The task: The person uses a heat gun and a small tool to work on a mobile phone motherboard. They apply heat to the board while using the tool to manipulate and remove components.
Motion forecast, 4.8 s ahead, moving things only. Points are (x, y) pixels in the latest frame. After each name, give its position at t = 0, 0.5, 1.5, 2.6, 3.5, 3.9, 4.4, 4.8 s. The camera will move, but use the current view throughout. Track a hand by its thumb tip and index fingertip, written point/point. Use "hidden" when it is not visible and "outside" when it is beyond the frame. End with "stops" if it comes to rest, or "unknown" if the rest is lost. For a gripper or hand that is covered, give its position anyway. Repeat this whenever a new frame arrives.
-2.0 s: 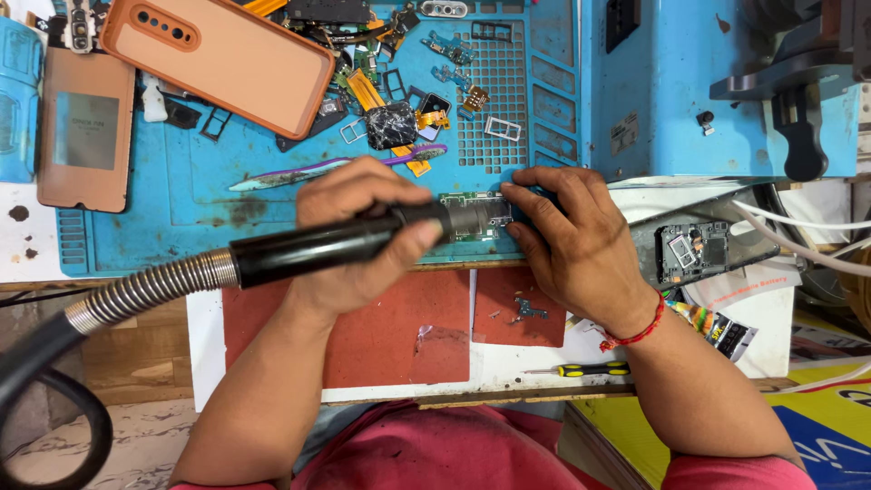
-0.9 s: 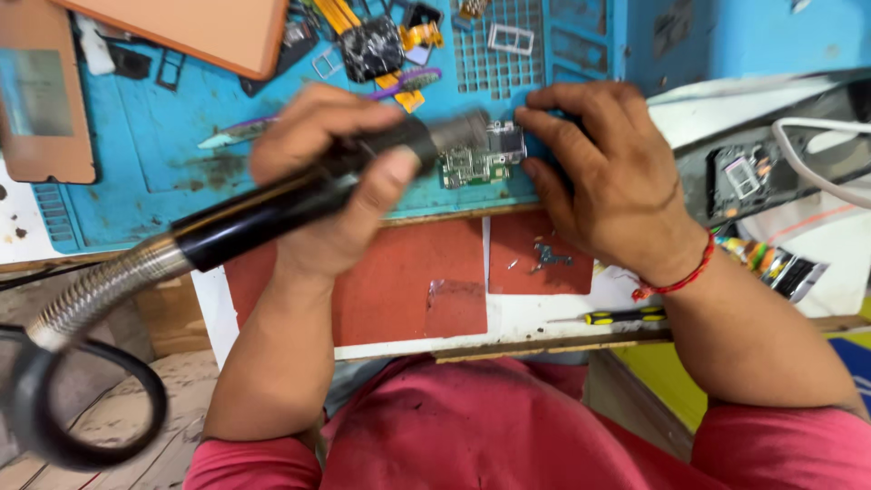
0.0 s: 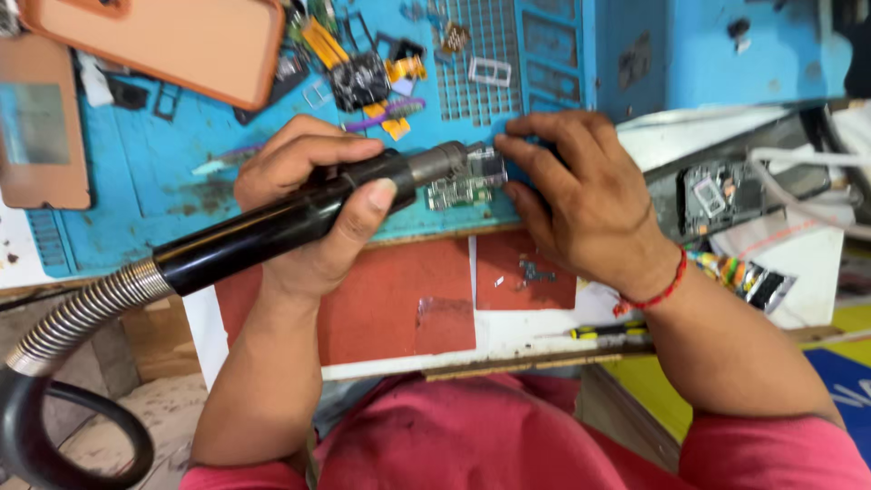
black heat gun with hose: (299, 218) (303, 212) (321, 230) (308, 224) (303, 210) (307, 210) (310, 210) (318, 219)
dark grey phone case: (735, 188) (735, 188) (735, 188) (735, 188) (735, 188) (713, 189) (708, 177) (716, 170)
black phone frame piece with SIM tray: (717, 195) (717, 195) (717, 195) (717, 195) (717, 195) (705, 194) (700, 175) (710, 173)
left hand: (385, 190)/(369, 156) (387, 171)/(371, 140) (415, 215)/(403, 178) (384, 197)/(370, 156) (380, 180)/(367, 143) (389, 181)/(378, 143) (390, 184)/(379, 146) (403, 183)/(382, 150)
right hand: (517, 186)/(505, 143) (519, 187)/(507, 140) (515, 189)/(504, 143) (516, 190)/(507, 144) (587, 217)/(592, 189) (672, 287)/(660, 267) (677, 243)/(669, 225) (522, 213)/(516, 149)

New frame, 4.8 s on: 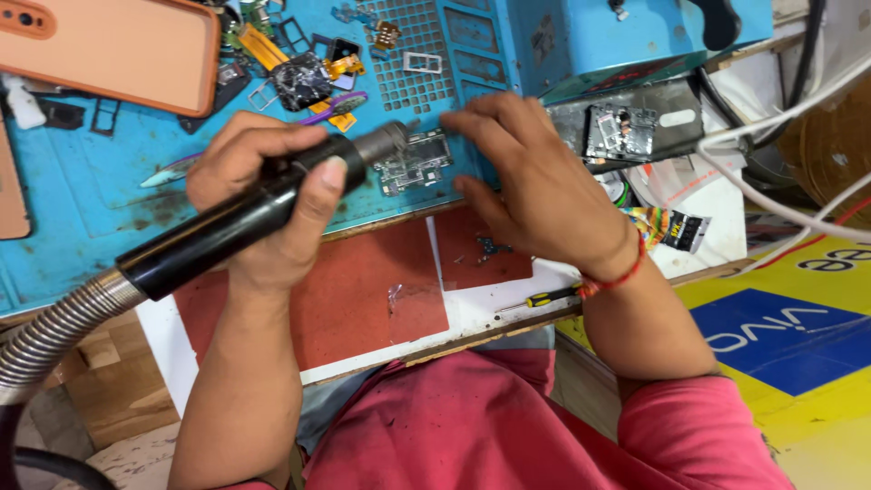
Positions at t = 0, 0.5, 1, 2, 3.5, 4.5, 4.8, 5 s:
black heat gun with hose: (259, 211) (259, 202) (242, 206) (244, 203) (225, 201) (229, 198) (213, 199) (228, 202)
left hand: (339, 164)/(316, 138) (338, 163)/(324, 148) (324, 159)/(315, 144) (318, 158)/(313, 150) (303, 150)/(299, 149) (325, 166)/(319, 152) (307, 166)/(300, 145) (311, 170)/(304, 149)
right hand: (464, 186)/(448, 124) (443, 162)/(427, 116) (449, 163)/(433, 111) (447, 166)/(430, 121) (448, 165)/(427, 122) (452, 171)/(423, 132) stops

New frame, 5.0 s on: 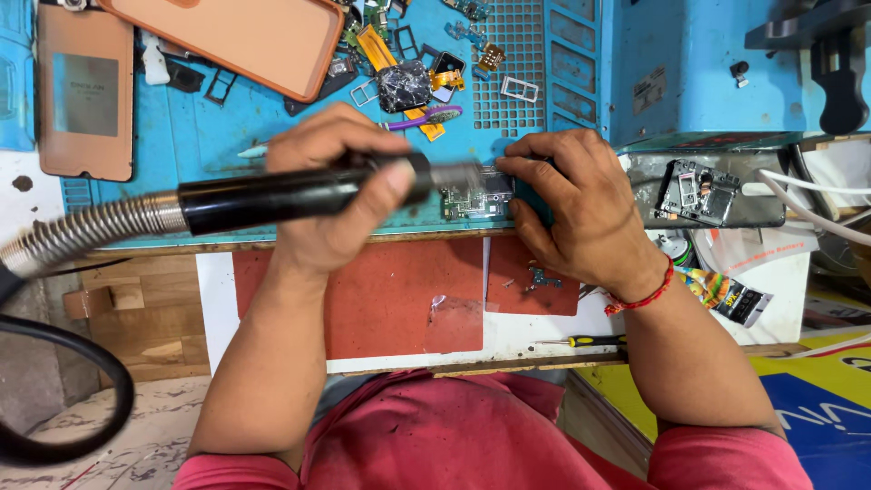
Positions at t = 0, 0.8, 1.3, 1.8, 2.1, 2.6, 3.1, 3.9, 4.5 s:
black heat gun with hose: (320, 192) (328, 194) (324, 197) (335, 194) (326, 201) (318, 192) (320, 190) (335, 191) (340, 212)
left hand: (404, 177)/(396, 155) (419, 183)/(407, 147) (421, 187)/(407, 155) (426, 187)/(413, 147) (425, 194)/(410, 156) (411, 185)/(397, 150) (410, 172)/(397, 146) (429, 192)/(414, 157) (433, 230)/(428, 184)

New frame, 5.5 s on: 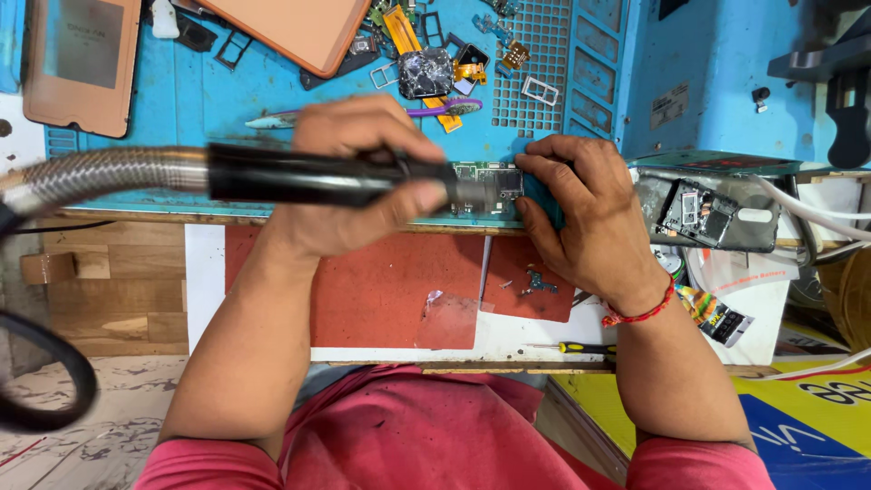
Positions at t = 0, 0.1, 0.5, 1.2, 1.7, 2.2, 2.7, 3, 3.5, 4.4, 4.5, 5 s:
black heat gun with hose: (343, 182) (343, 184) (336, 158) (361, 191) (352, 185) (341, 177) (340, 188) (346, 189) (327, 166) (349, 198) (352, 176) (352, 209)
left hand: (439, 192)/(431, 157) (439, 198)/(434, 162) (437, 164)/(424, 139) (452, 211)/(443, 169) (448, 208)/(442, 166) (447, 185)/(432, 154) (446, 200)/(434, 158) (448, 202)/(432, 163) (432, 174)/(419, 144) (445, 204)/(436, 163) (449, 190)/(437, 151) (448, 216)/(438, 168)

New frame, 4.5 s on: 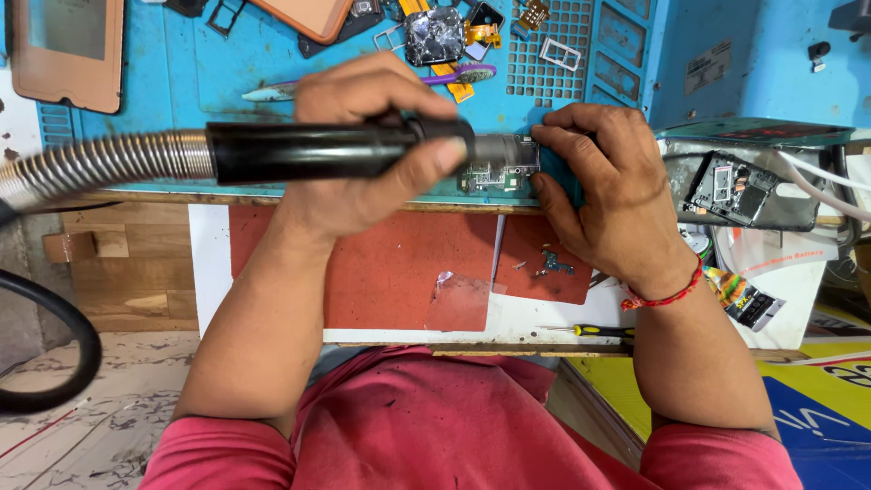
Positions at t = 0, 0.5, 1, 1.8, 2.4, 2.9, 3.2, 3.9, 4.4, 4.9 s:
black heat gun with hose: (354, 150) (354, 186) (350, 171) (338, 164) (350, 167) (333, 146) (345, 154) (353, 174) (395, 219) (445, 286)
left hand: (459, 165)/(446, 123) (457, 193)/(447, 141) (454, 185)/(445, 136) (452, 173)/(433, 137) (451, 178)/(439, 136) (432, 137)/(420, 98) (453, 162)/(438, 118) (457, 183)/(438, 136) (503, 217)/(472, 177) (539, 339)/(529, 219)
right hand: (543, 180)/(543, 133) (544, 181)/(542, 132) (542, 180)/(539, 131) (540, 180)/(537, 131) (542, 184)/(540, 135) (540, 184)/(539, 135) (540, 184)/(539, 135) (538, 184)/(540, 132) (477, 250)/(516, 203) (492, 285)/(519, 226)

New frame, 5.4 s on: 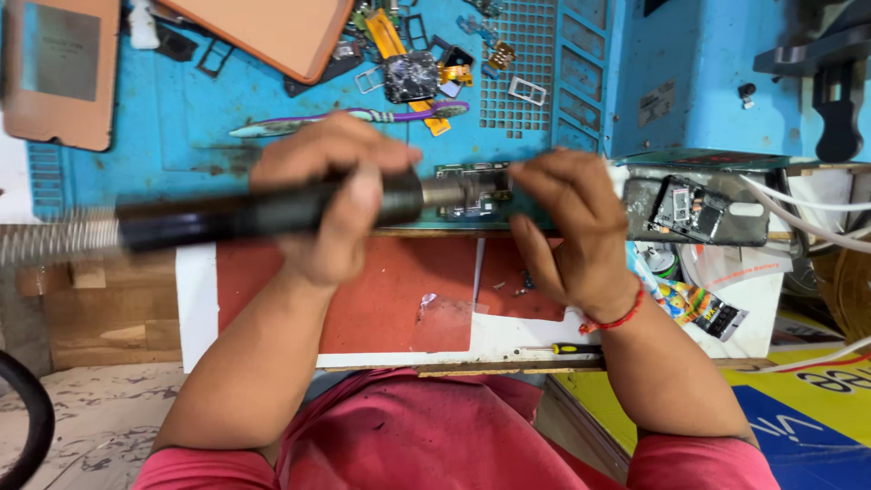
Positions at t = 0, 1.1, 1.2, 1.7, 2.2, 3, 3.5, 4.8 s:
black heat gun with hose: (293, 210) (336, 191) (318, 170) (331, 183) (332, 194) (344, 204) (341, 189) (299, 183)
left hand: (379, 184)/(398, 174) (425, 170)/(428, 160) (411, 147)/(416, 142) (417, 167)/(419, 161) (420, 191)/(424, 173) (433, 201)/(433, 179) (425, 187)/(422, 176) (392, 164)/(394, 164)
right hand: (510, 220)/(517, 167) (507, 210)/(502, 163) (508, 208)/(501, 161) (512, 205)/(505, 160) (518, 204)/(513, 164) (515, 205)/(509, 161) (515, 206)/(512, 165) (509, 209)/(511, 170)

